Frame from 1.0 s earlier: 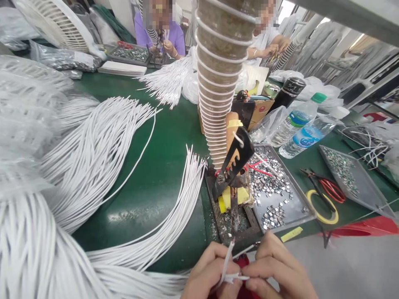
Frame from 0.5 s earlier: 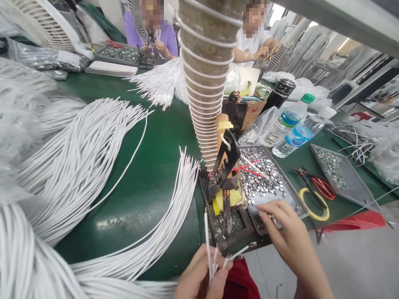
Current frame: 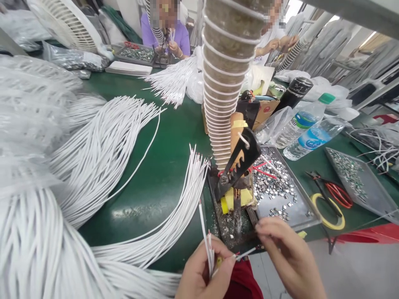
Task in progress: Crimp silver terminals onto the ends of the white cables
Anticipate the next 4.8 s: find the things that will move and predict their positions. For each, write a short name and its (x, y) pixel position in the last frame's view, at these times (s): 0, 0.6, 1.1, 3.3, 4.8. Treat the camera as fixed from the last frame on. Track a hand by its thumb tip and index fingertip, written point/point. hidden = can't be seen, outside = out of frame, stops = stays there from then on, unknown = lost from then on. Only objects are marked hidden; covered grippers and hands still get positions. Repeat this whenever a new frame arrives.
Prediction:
small silver terminal: hidden hidden hidden (266, 209) (241, 243)
right hand: (264, 232)/(259, 234) (257, 253)/(248, 248) (251, 248)/(244, 251) (269, 210)/(265, 208) (248, 250)/(244, 251)

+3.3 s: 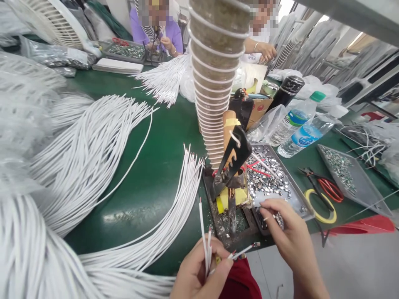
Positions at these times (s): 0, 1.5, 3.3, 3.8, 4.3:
bunch of white cables: (208, 257) (203, 246) hidden (211, 256) (209, 252)
small silver terminal: (261, 208) (237, 243) hidden hidden hidden
small silver terminal: hidden hidden (256, 206) (247, 250) (237, 253)
left hand: (226, 255)/(226, 264) (231, 245)/(223, 253) unknown
right hand: (264, 208)/(260, 207) (244, 249)/(240, 251) (259, 204)/(257, 208) (255, 247)/(253, 255) (249, 255)/(243, 258)

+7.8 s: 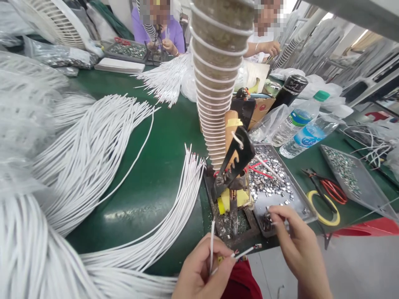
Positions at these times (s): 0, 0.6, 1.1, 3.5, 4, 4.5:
bunch of white cables: (212, 257) (209, 257) (207, 250) hidden (217, 267) (213, 262)
small silver terminal: (269, 213) (238, 250) (239, 242) hidden hidden hidden
small silver terminal: hidden hidden hidden (264, 204) (242, 252) (242, 247)
left hand: (230, 256)/(231, 265) (236, 254)/(228, 265) (234, 242)/(227, 252) unknown
right hand: (270, 216)/(265, 216) (248, 252)/(239, 251) (250, 250)/(247, 256) (268, 203)/(267, 207) (251, 252)/(246, 256) (255, 251)/(249, 255)

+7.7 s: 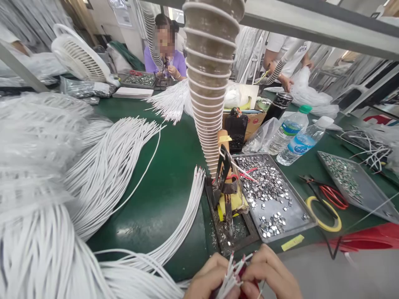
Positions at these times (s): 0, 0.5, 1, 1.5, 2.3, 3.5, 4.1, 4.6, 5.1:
bunch of white cables: hidden (222, 277) (206, 263) (207, 261) (204, 250) (224, 268) (215, 264) (207, 262) (203, 260)
small silver terminal: hidden hidden (263, 213) (238, 256) (241, 248) hidden hidden hidden hidden
small silver terminal: hidden hidden hidden hidden hidden hidden (262, 215) (246, 247) (238, 251)

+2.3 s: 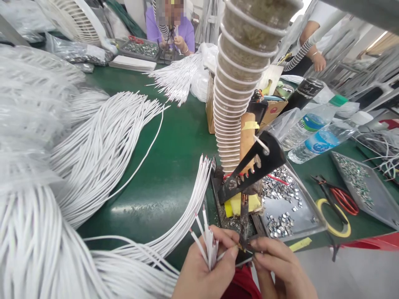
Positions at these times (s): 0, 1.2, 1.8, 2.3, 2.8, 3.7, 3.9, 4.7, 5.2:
bunch of white cables: (209, 249) (231, 269) (220, 264) (212, 260) (209, 260) (207, 256) (208, 262) (232, 277) (227, 270)
small silver terminal: hidden hidden (270, 214) (256, 249) (247, 252) (246, 249) (248, 255) hidden hidden
right hand: (257, 259)/(254, 264) (248, 269)/(247, 273) (274, 217)/(270, 213) (263, 244)/(261, 249) (260, 257)/(251, 256) (253, 253)/(249, 261) (253, 262)/(253, 270) (251, 277)/(252, 283) (270, 246)/(261, 243)

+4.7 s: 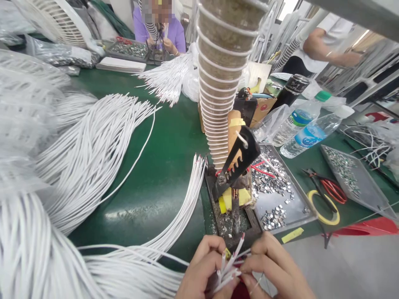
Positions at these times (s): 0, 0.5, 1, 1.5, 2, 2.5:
bunch of white cables: (227, 271) (221, 265) (216, 259) (211, 253) (207, 243) (206, 247)
small silver terminal: hidden hidden (263, 223) (238, 255) (242, 240) (239, 243)
right hand: (245, 269)/(246, 274) (263, 238)/(255, 236) (267, 226)/(263, 226) (247, 253)/(241, 254) (251, 246)/(248, 252) (245, 246)/(243, 252)

